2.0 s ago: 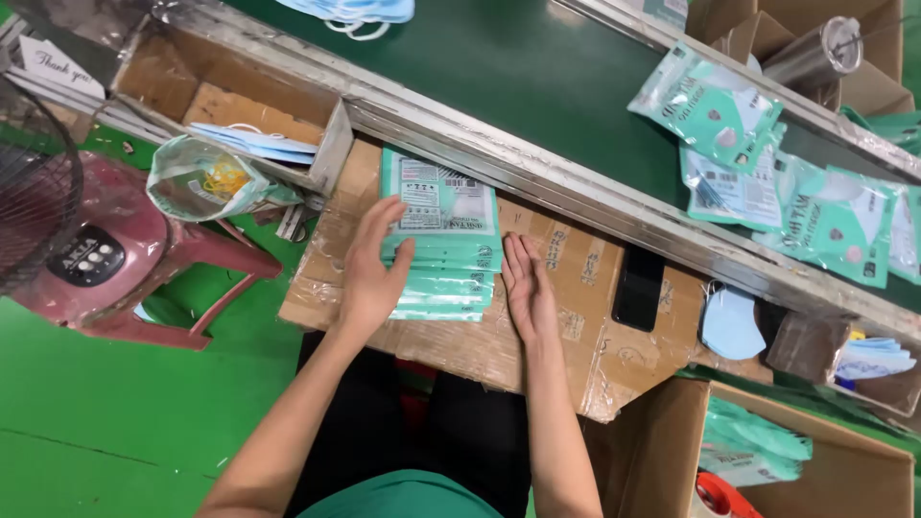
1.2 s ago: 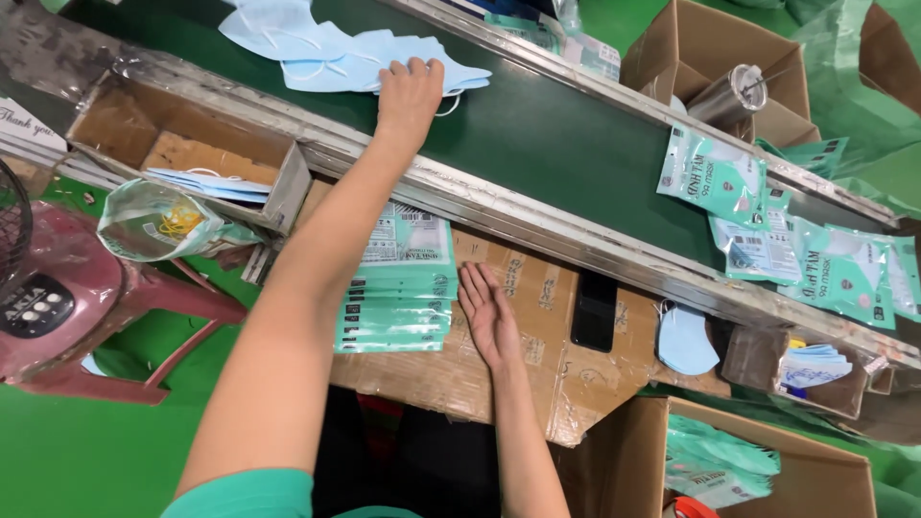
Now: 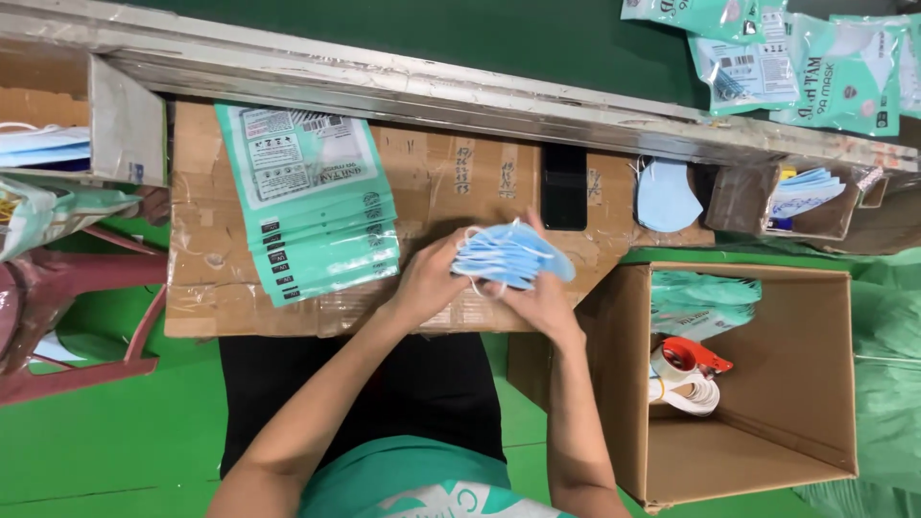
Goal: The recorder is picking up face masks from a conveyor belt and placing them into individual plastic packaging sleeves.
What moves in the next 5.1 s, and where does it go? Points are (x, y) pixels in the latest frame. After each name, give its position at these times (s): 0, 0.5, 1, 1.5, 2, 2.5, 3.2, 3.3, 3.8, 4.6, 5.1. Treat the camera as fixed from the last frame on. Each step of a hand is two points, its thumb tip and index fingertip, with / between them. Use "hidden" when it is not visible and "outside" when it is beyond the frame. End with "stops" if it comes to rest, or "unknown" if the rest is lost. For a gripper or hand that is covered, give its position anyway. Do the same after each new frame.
stack of blue face masks: (511, 255) (513, 282) (498, 261) (499, 252) (446, 212) (389, 252) (427, 258) (424, 264) (436, 191) (471, 281) (467, 331)
single blue face mask: hidden (534, 214) (677, 194) stops
green plastic mask sleeve: (302, 158) (302, 158) (302, 158) (302, 158) (292, 144) (294, 184) (398, 171) (383, 186) (405, 173) (459, 281) (460, 318)
left hand: (482, 274)/(479, 222) (494, 286)/(490, 260) (490, 284)/(454, 192) (471, 265)/(456, 207) (321, 181)/(325, 178) (351, 218)/(350, 212) (358, 244)/(334, 207) (394, 254)/(393, 229) (426, 256)/(417, 237) (411, 283)/(410, 268) (418, 298)/(414, 289)
right hand: (480, 289)/(513, 216) (573, 240)/(566, 230) (487, 278)/(541, 215) (526, 259)/(528, 240) (488, 194)/(489, 167) (419, 228)/(430, 178) (466, 236)/(474, 215) (446, 245)/(454, 223) (457, 253)/(447, 245) (529, 257)/(547, 234) (516, 270)/(518, 273)

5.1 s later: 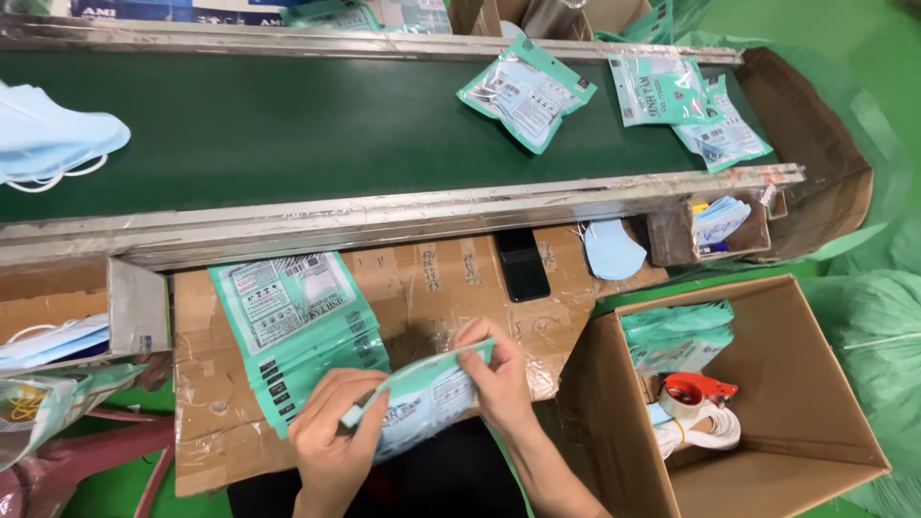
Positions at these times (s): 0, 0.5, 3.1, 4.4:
green plastic mask sleeve: (424, 400) (415, 405) (518, 140) (518, 140)
stack of blue face masks: hidden outside outside (328, 423)
left hand: (382, 391)/(376, 384) (389, 407)/(380, 399) outside (445, 306)/(462, 290)
right hand: (468, 345)/(471, 348) (431, 377)/(437, 378) (406, 328)/(400, 324) (463, 329)/(476, 281)

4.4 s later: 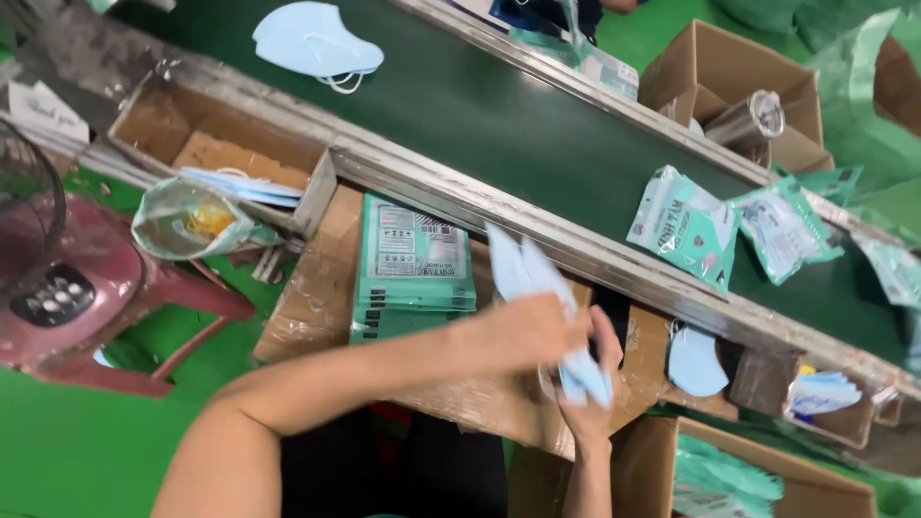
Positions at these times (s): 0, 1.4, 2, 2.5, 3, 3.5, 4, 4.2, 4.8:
stack of blue face masks: (547, 309) (534, 347) (589, 324) (536, 332) (416, 324) (399, 349) (419, 351) (418, 321) (475, 332)
green plastic mask sleeve: (416, 248) (416, 248) (416, 248) (416, 248) (400, 273) (478, 279) (470, 297) (460, 283) (512, 346)
left hand: (554, 332)/(576, 325) (517, 400)/(524, 328) (522, 393)/(514, 332) (436, 309)/(438, 296) (439, 302)/(436, 300) (471, 354)/(475, 346) (475, 357)/(476, 341) (459, 341)/(454, 323) (481, 419)/(496, 390)
right hand: (558, 362)/(592, 324) (517, 388)/(576, 341) (523, 394)/(546, 358) (564, 369)/(566, 356) (495, 320)/(501, 300) (510, 343)/(520, 334) (520, 331)/(543, 309) (511, 351)/(509, 330) (536, 382)/(554, 362)

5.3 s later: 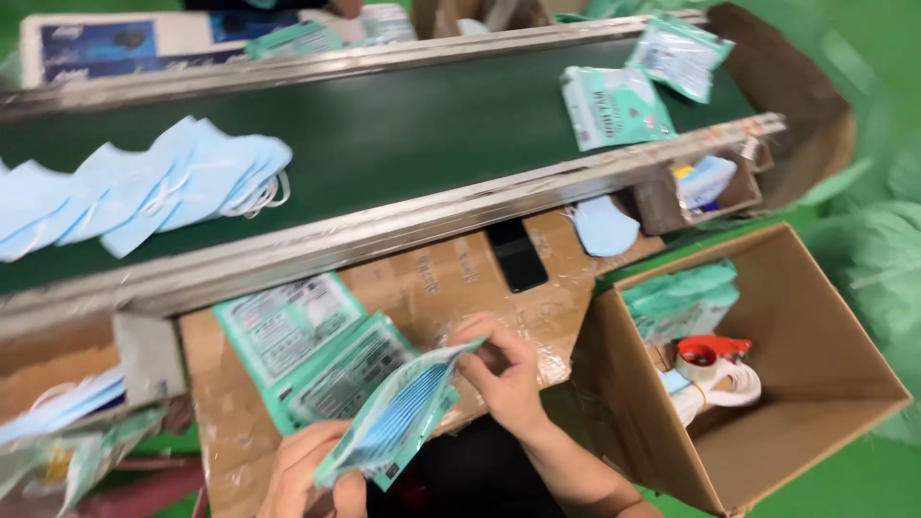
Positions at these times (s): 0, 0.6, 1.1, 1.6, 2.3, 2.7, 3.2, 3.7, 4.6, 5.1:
stack of blue face masks: (399, 410) (421, 446) hidden hidden hidden hidden hidden hidden hidden hidden
green plastic mask sleeve: (399, 413) (406, 443) (461, 160) (565, 122) stops
stack of blue face masks: (151, 187) (151, 187) (151, 187) (166, 169) (470, 328) (477, 348) (494, 321) (426, 410) (435, 376) (434, 372)
green plastic mask sleeve: (350, 377) (350, 377) (350, 377) (350, 377) (350, 377) (350, 377) (337, 395) (328, 395) (373, 316) (383, 308)
left hand: (346, 452)/(337, 438) (358, 442)/(348, 436) (298, 298)/(227, 250) (221, 177)/(217, 155) (466, 370)/(423, 301) (477, 375)/(436, 310) (412, 406)/(405, 390) (376, 433)/(376, 413) (403, 352)/(398, 344) (403, 371)/(381, 354)
right hand: (459, 358)/(459, 343) (441, 383)/(447, 383) (463, 216)/(473, 207) (419, 316)/(408, 290) (471, 354)/(489, 290) (465, 375)/(490, 298) (517, 333)/(518, 314) (451, 385)/(444, 363) (437, 355)/(444, 343) (439, 343)/(448, 312)

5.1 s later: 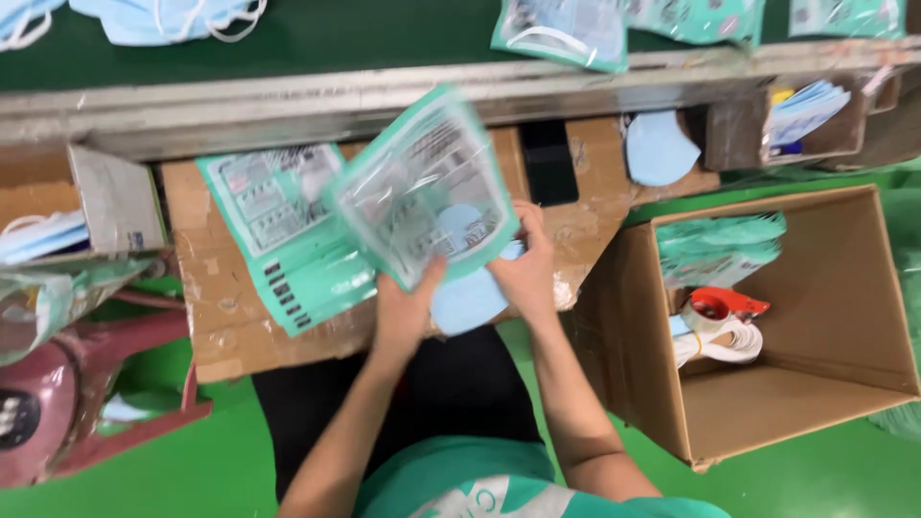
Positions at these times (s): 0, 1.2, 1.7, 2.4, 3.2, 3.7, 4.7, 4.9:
stack of blue face masks: (468, 273) (500, 310) (467, 304) (436, 350) (398, 349) (374, 348) outside outside
green plastic mask sleeve: (424, 190) (455, 308) (472, 313) (433, 358) (402, 382) (368, 351) (560, 0) (560, 0)
green plastic mask sleeve: hidden (421, 219) (421, 219) (421, 219) (421, 219) (421, 219) (415, 238) (314, 202)
left hand: (434, 265)/(414, 241) (456, 308)/(459, 273) (381, 307)/(377, 281) (399, 315)/(397, 313) (428, 339)/(425, 329) (337, 313)/(331, 302) (421, 299)/(404, 266) (301, 259)/(295, 242)
right hand: (479, 245)/(498, 213) (473, 300)/(486, 289) (509, 257)/(512, 247) (489, 282)/(500, 271) (465, 318)/(456, 310) (470, 285)/(471, 276) (475, 216)/(475, 188) (475, 213)/(471, 191)

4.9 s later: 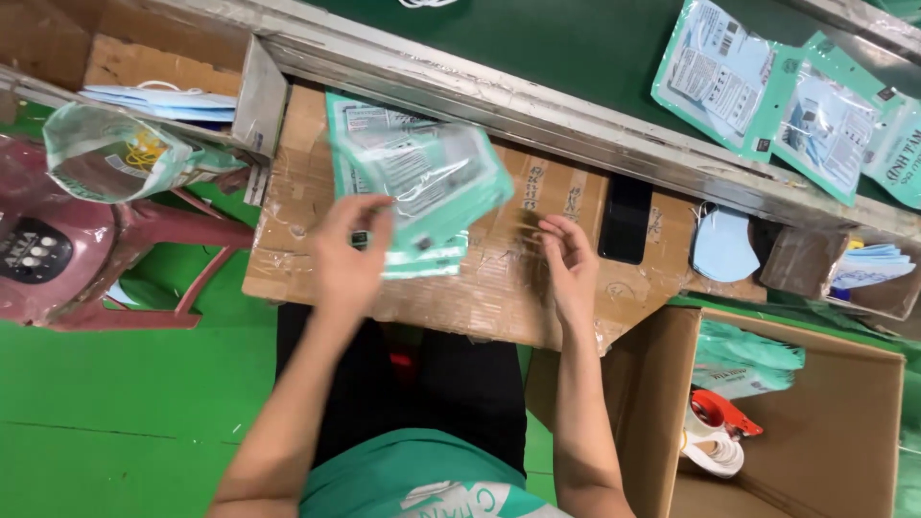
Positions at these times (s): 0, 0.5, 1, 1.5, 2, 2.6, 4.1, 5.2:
green plastic mask sleeve: (424, 176) (409, 165) (409, 165) (409, 165) (409, 165) (409, 165) (431, 193) (500, 218)
stack of blue face masks: outside outside (478, 3) (639, 321) (593, 279) (581, 283) (463, 279) (542, 217)
left hand: (389, 221)/(390, 205) (415, 78)/outside (485, 43)/(501, 16) (573, 330)/(594, 234) (549, 298)/(567, 250) (544, 311)/(542, 229) (434, 227)/(433, 219) (494, 289)/(491, 266)
right hand: (546, 240)/(548, 220) (544, 251)/(535, 243) (563, 251)/(564, 238) (597, 302)/(619, 265) (562, 292)/(656, 246) (538, 301)/(600, 248) (479, 254)/(491, 247) (515, 272)/(510, 262)

